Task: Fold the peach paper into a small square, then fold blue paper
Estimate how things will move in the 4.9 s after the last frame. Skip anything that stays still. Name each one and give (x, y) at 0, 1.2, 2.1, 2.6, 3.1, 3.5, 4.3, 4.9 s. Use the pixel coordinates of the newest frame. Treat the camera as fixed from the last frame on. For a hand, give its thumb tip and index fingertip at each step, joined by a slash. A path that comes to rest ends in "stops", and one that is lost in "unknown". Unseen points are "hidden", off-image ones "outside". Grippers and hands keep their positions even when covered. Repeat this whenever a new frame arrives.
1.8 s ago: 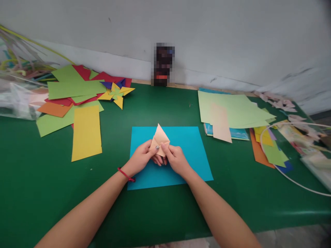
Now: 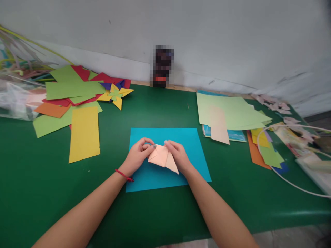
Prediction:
folded peach paper: (162, 157) (156, 140) (155, 145) (155, 147) (155, 146) (158, 145) (156, 149) (157, 149)
left hand: (156, 145)/(154, 146) (153, 147)/(151, 147) (152, 146)/(151, 138) (153, 146)/(149, 133) (151, 143)/(146, 137) (155, 148)/(154, 143) (150, 141)/(147, 152) (153, 143)/(149, 153)
right hand: (165, 143)/(166, 153) (161, 146)/(161, 148) (160, 150)/(161, 152) (161, 152)/(162, 154) (155, 151)/(152, 148) (158, 149)/(156, 150) (156, 154)/(154, 154) (157, 153)/(154, 155)

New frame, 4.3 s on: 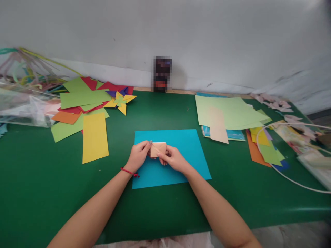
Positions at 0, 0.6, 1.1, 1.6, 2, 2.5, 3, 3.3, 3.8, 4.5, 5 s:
folded peach paper: (158, 149) (159, 149) (159, 150) (162, 146) (161, 146) (160, 143) (159, 141) (157, 145) stops
left hand: (153, 142)/(150, 152) (155, 144)/(152, 153) (154, 143)/(152, 154) (159, 149)/(160, 146) (157, 146)/(156, 150) (155, 145)/(156, 153) (157, 149)/(159, 150) (152, 143)/(158, 150) (149, 139)/(155, 144) (149, 140)/(152, 145) (149, 141)/(152, 148)
right hand: (158, 154)/(157, 154) (159, 153)/(157, 154) (158, 151)/(158, 157) (161, 147)/(162, 155) (161, 149)/(162, 154) (163, 147)/(162, 144) (163, 149)/(163, 144) (161, 151)/(160, 146) (162, 148)/(162, 150) (161, 148)/(160, 149) (160, 150)/(161, 153)

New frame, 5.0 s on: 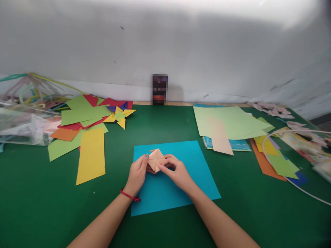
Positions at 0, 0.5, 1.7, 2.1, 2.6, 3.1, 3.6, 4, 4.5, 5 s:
left hand: (149, 156)/(152, 164) (151, 157)/(153, 166) (152, 156)/(150, 166) (151, 156)/(150, 165) (152, 156)/(150, 166) (153, 156)/(151, 166) (154, 157)/(153, 166) (155, 159)/(159, 160) (155, 159)/(159, 160) (153, 157)/(157, 158)

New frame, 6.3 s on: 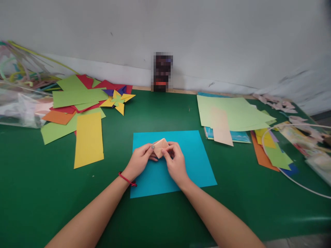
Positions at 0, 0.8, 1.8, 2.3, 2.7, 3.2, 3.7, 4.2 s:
left hand: (156, 147)/(159, 150) (152, 144)/(156, 146) (154, 147)/(159, 156) (156, 149)/(160, 157) (155, 148)/(156, 158) (155, 148)/(156, 159) (155, 148)/(156, 159) (160, 152)/(160, 156)

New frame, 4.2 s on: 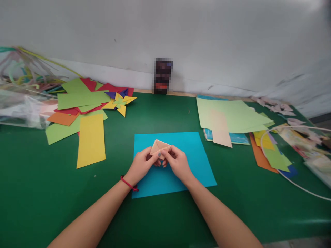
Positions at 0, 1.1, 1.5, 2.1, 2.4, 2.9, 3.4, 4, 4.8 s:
folded peach paper: (159, 148) (160, 154) (159, 157) (157, 158) (157, 158) (157, 155) (158, 153) (161, 146) (156, 148)
left hand: (160, 153)/(160, 156) (162, 154)/(162, 162) (164, 159)/(162, 169) (162, 159)/(163, 167) (159, 160)/(164, 166) (161, 158)/(163, 163) (164, 159)/(163, 154) (151, 145)/(157, 149) (152, 145)/(154, 147)
right hand: (163, 151)/(164, 156) (165, 151)/(170, 162) (164, 153)/(169, 164) (162, 155)/(167, 167) (162, 154)/(166, 166) (164, 153)/(168, 164) (164, 153)/(167, 164) (167, 151)/(166, 148) (160, 158)/(159, 157)

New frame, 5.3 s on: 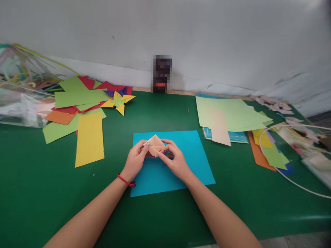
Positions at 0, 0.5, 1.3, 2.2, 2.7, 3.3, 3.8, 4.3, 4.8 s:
right hand: (161, 153)/(161, 156) (160, 153)/(159, 156) (159, 153)/(160, 158) (160, 152)/(161, 155) (160, 152)/(163, 157) (160, 153)/(162, 157) (165, 150)/(159, 149) (161, 158)/(161, 157) (161, 155)/(162, 158)

